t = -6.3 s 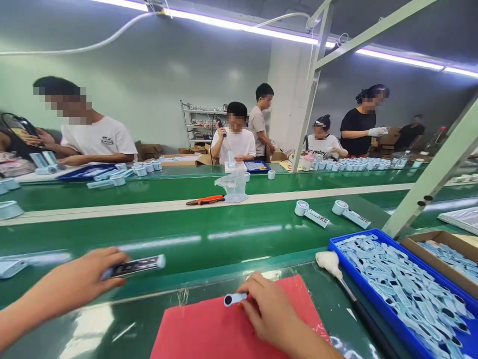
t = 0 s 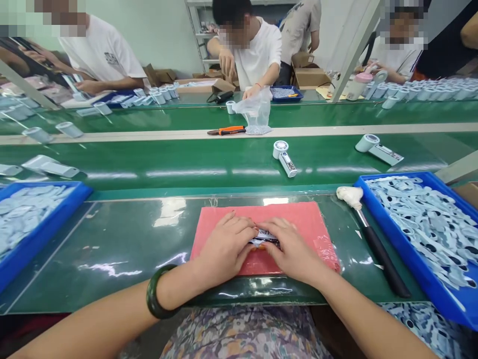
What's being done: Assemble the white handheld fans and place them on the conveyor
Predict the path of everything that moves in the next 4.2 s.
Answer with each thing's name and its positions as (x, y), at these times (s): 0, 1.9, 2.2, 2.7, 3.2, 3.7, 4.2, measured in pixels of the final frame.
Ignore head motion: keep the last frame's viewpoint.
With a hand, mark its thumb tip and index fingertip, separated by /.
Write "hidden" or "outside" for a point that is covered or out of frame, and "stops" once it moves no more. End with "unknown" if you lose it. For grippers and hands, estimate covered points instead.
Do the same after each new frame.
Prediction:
white handheld fan: (258, 239) (251, 158) stops
white handheld fan: hidden hidden hidden hidden (267, 221) (250, 219) (256, 221)
small white cover with black dot: hidden hidden hidden hidden (299, 211) (263, 220) (265, 225)

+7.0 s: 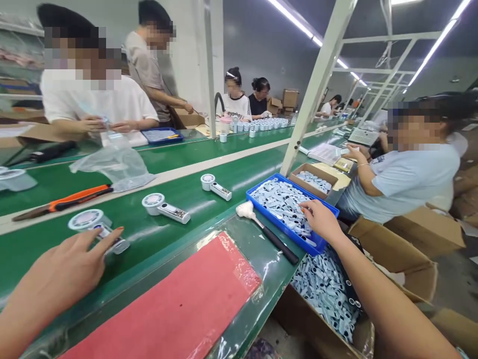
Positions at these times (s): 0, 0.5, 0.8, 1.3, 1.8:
small white cover with black dot: hidden hidden (261, 211) (169, 287) (167, 286)
left hand: (104, 252)/(124, 231) (202, 336)/(224, 315) (185, 317)/(202, 290) (168, 293)/(169, 284) (163, 300)/(158, 286)
right hand: (305, 209)/(299, 208) (288, 205)/(288, 208) (266, 205)/(260, 207) (176, 282)/(168, 286) (182, 282)/(173, 282)

